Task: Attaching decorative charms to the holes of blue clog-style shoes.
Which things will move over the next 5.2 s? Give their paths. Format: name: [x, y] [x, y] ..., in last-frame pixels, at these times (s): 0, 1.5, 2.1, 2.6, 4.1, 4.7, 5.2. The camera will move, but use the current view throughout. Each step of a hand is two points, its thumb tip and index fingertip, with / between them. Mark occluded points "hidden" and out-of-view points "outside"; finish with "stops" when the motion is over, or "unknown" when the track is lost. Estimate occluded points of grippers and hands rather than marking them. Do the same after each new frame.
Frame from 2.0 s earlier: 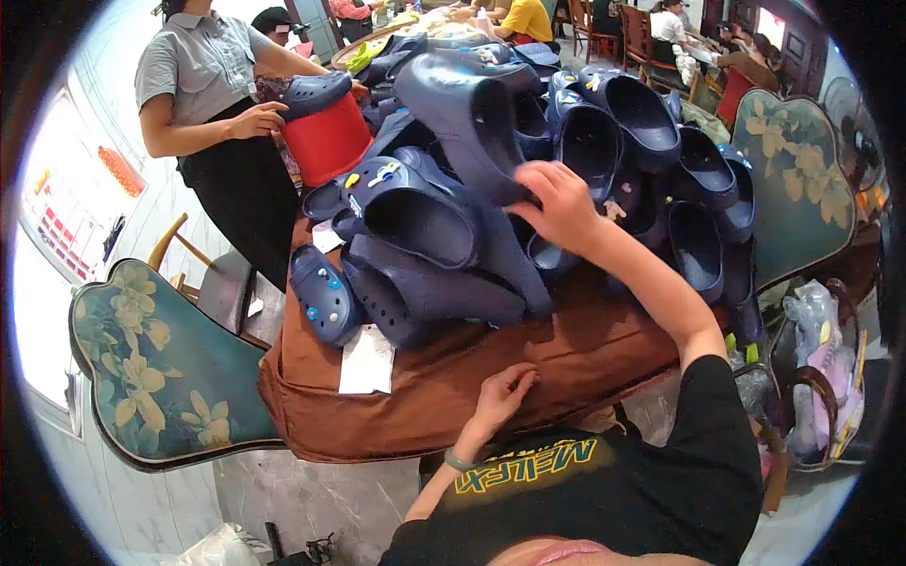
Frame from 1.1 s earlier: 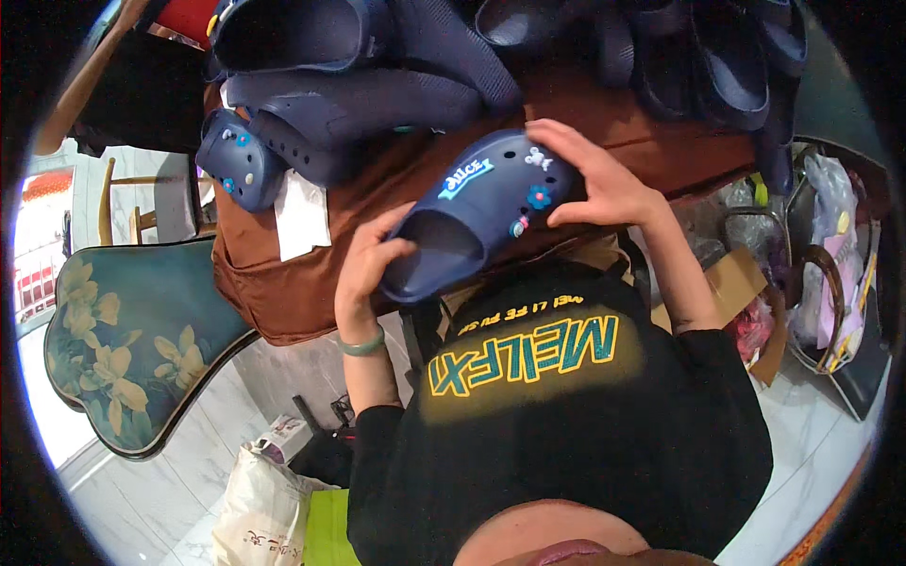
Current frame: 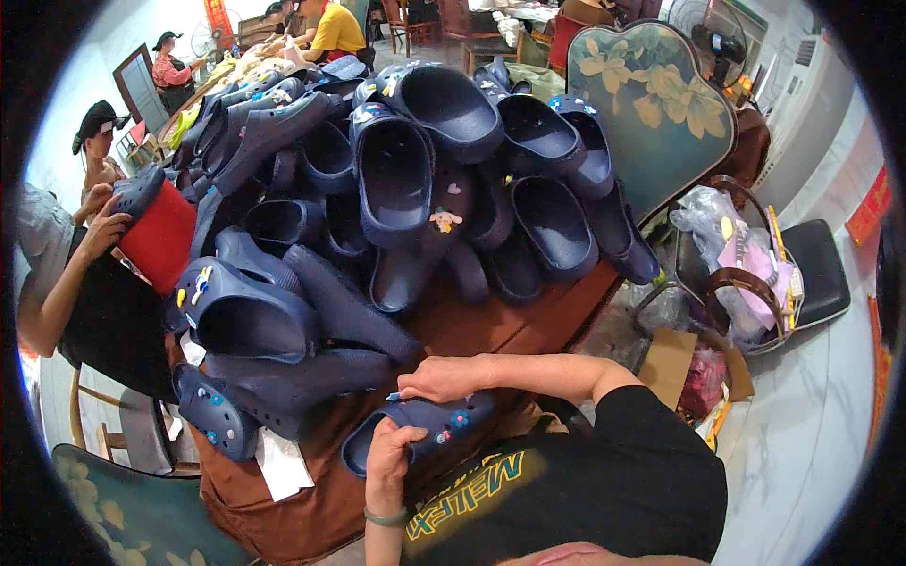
navy blue clog: [413, 430] [403, 439] [400, 439] [395, 439] [405, 436] [405, 435] [408, 451]
Alice banner charm: [394, 398] [414, 379] stops
blue flower charm: [459, 419] [443, 422] [445, 422] hidden [449, 453] [449, 390] [450, 343]
left hand: [424, 431]/[420, 408] [409, 438]/[411, 434] [406, 437]/[404, 438] [411, 430]/[405, 438] [398, 432]/[406, 433] [406, 434]/[407, 427] [416, 454]/[418, 445]
right hand: [405, 398]/[406, 395] [437, 404]/[421, 391] [426, 391]/[421, 382] [430, 425]/[418, 409] [440, 450]/[434, 443] [444, 459]/[433, 456] [451, 348]/[446, 333]

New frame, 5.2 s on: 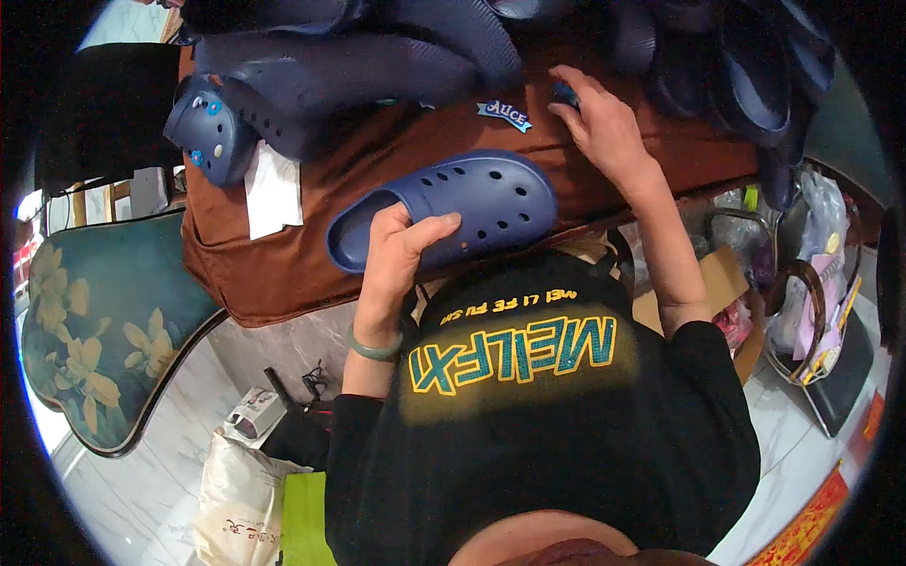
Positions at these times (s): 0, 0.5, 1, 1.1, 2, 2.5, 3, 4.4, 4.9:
Alice banner charm: [504, 113] [488, 110] [418, 185] [418, 187] [426, 188] [416, 169] stops
blue flower charm: [565, 93] [544, 93] [522, 92] [522, 92] [522, 92] [522, 92] [531, 116] [466, 211] [474, 215]
left hand: [451, 218]/[458, 205] [455, 214]/[465, 189] [460, 226]/[471, 200] [459, 226]/[470, 202] [456, 232]/[461, 213] [443, 204]/[452, 186] [438, 192]/[447, 178] [468, 223]/[469, 195] [476, 218]/[470, 188]
right hand: [558, 101]/[561, 81] [513, 121]/[508, 104] [470, 176]/[458, 166] [479, 178]/[459, 170] [482, 210]/[484, 202] [529, 116]/[524, 103] [537, 116]/[533, 95] [505, 241]/[489, 211] [515, 204]/[506, 165]

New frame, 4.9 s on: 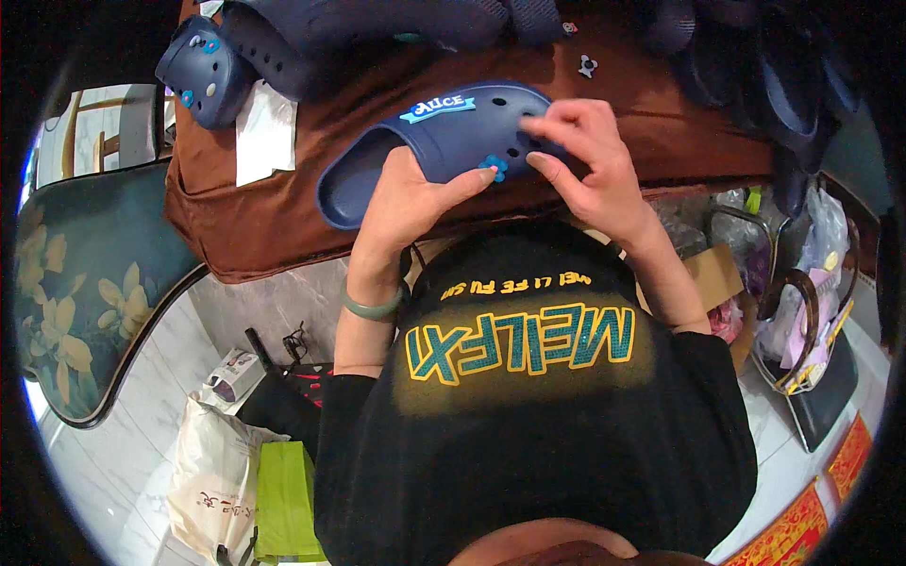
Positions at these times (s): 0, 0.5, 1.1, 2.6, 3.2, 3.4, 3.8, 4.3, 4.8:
pale bear charm: [587, 65] [587, 65] [542, 157] [532, 146] [532, 150] [541, 142] [535, 151] [530, 133] hidden
small pink and teal charm: [569, 27] [569, 27] [569, 27] [569, 27] [569, 27] [569, 27] [569, 31] [519, 80] [514, 88]
right hand: [535, 166]/[531, 121] [557, 125]/[562, 91] [556, 148]/[551, 140] [558, 175]/[534, 148] [546, 137]/[550, 127] [605, 86]/[604, 79] [571, 56]/[573, 37] [539, 96]/[533, 77] [505, 146]/[498, 119]

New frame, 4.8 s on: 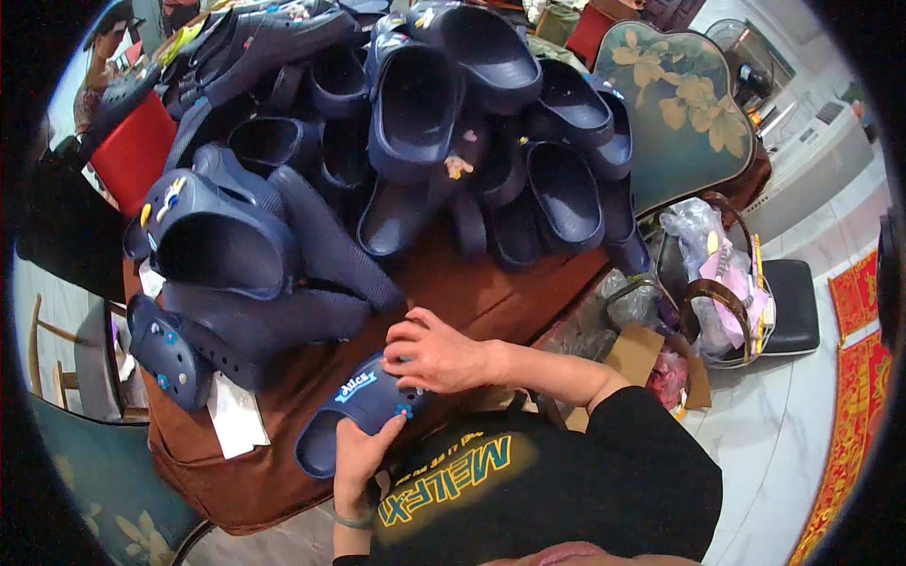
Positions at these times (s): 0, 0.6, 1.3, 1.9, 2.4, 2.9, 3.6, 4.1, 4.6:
navy blue clog: [362, 408] [361, 405] [362, 231] [323, 143] [356, 238] stops
navy blue clog: [613, 134] [613, 134] [613, 134] [613, 134] [613, 134] [613, 134] [661, 115] [487, 279] [402, 387]
Alice banner charm: [355, 385] [357, 380] [297, 223] [300, 150] [304, 114] [304, 114] [304, 114] [304, 114] hidden
blue flower charm: [403, 412] [405, 403] [346, 173] [312, 100] hidden hidden hidden hidden hidden
small pink and teal charm: [389, 352] [389, 360] [299, 160] hidden hidden hidden hidden hidden hidden
Alice banner charm: hidden hidden hidden hidden hidden hidden [694, 103] [523, 274] [437, 404]
white and blue rabbit charm: hidden hidden hidden hidden hidden hidden [669, 67] [443, 250] [429, 348]
blue flower charm: hidden hidden hidden hidden hidden hidden [684, 62] [446, 206] hidden
pale heart charm: hidden hidden hidden hidden hidden hidden [702, 83] [503, 214] [469, 375]
left hand: [402, 417]/[394, 398] [402, 408]/[388, 386] [376, 247]/[371, 216] [307, 93]/[320, 99] [372, 151]/[348, 141] [438, 423]/[444, 395] [429, 423]/[426, 391] [461, 343]/[436, 294] [365, 371]/[358, 367]
right hand: [403, 384]/[390, 369] [408, 377]/[394, 361] [436, 355]/[429, 319] [429, 344]/[420, 329] [428, 345]/[417, 330] [616, 175]/[631, 161] [659, 130]/[683, 130] [525, 346]/[550, 286] [434, 371]/[407, 326]

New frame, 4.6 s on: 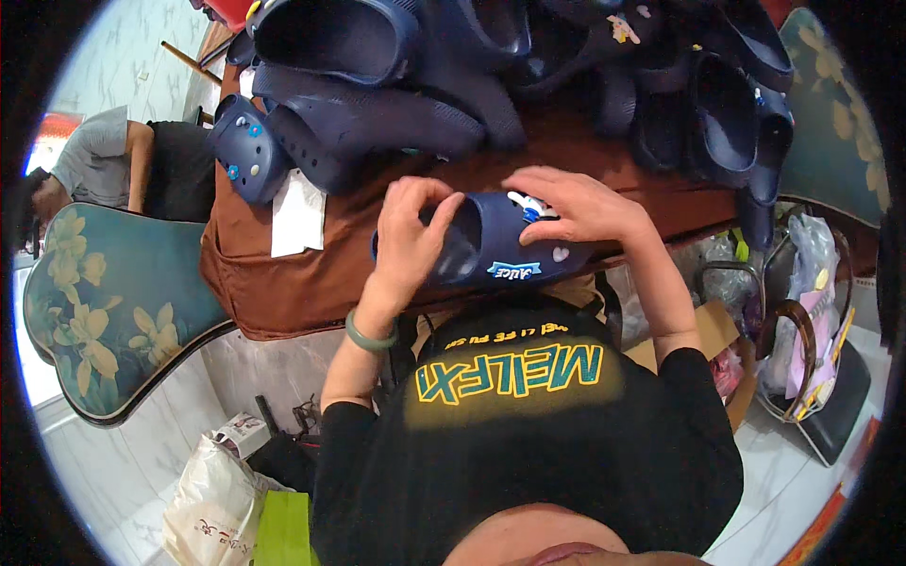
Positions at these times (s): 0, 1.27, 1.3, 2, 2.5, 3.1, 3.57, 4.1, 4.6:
navy blue clog: [484, 238] [476, 212] [476, 213] [480, 211] [481, 210] [481, 215] [482, 208] [476, 213] [473, 207]
Alice banner charm: [514, 270] [516, 240] [521, 238] [526, 224] [526, 224] [521, 233] [527, 222] [531, 226] [518, 222]
white and blue rabbit charm: [531, 207] [569, 212] [569, 210] [560, 206] [565, 213] [577, 136] [577, 141] [579, 148] [580, 156]
pale heart charm: [561, 255] [551, 216] [553, 214] hidden hidden hidden hidden hidden hidden
left hand: [451, 205]/[446, 200] [509, 228]/[516, 211] [512, 228]/[520, 210] [514, 242]/[528, 205] [511, 247]/[528, 200] [513, 234]/[508, 212] [513, 240]/[511, 235] [522, 231]/[512, 232] [511, 240]/[523, 230]
right hand: [526, 233]/[515, 176] [551, 238]/[554, 197] [549, 236]/[554, 194] [553, 195]/[553, 181] [550, 199]/[550, 182] [579, 139]/[577, 129] [595, 140]/[575, 128] [539, 235]/[530, 214] [531, 217]/[526, 212]

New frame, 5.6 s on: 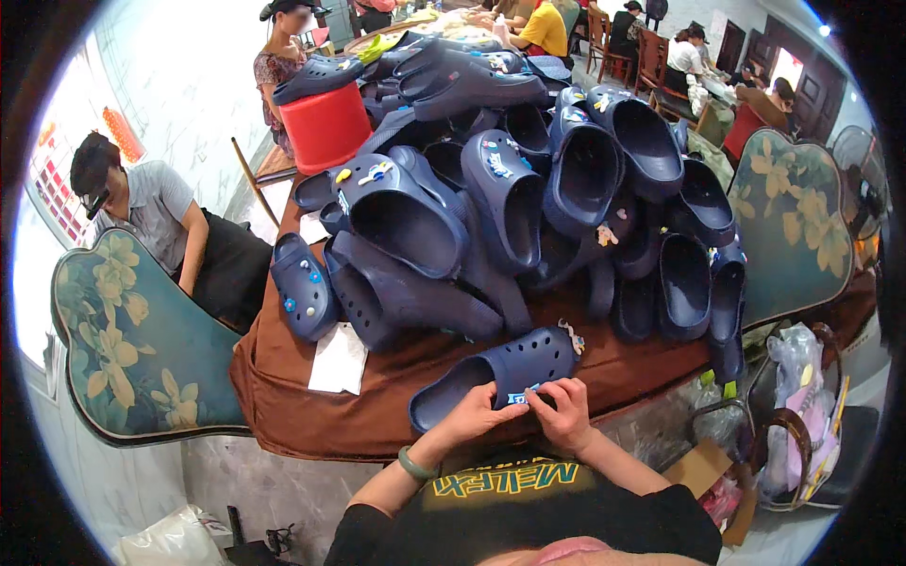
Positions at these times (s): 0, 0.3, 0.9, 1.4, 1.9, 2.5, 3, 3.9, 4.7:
navy blue clog: [493, 376] [493, 377] [493, 383] [470, 396] [478, 394] [468, 399] [471, 397] [477, 393] [481, 392]
Alice banner charm: [521, 396] [525, 394] [525, 394] [482, 421] [503, 419] stops
white and blue rabbit charm: [572, 337] [572, 337] [572, 337] [572, 337] [572, 327] [506, 370] [502, 370] [511, 369] [512, 366]
blue flower charm: hidden hidden hidden [575, 349] [575, 349] [575, 349] [575, 349] [540, 400] [530, 403]
left hand: [524, 404]/[526, 393] [522, 400]/[522, 389] [518, 402]/[516, 393] [485, 420]/[484, 406] [503, 414]/[506, 400] stops
right hand: [541, 408]/[531, 393] [540, 420]/[532, 392] [536, 422]/[527, 393] [588, 369]/[590, 360] [581, 339]/[583, 329] [532, 386]/[519, 366] [527, 392]/[520, 379] [548, 398]/[547, 388] [535, 403]/[542, 383]

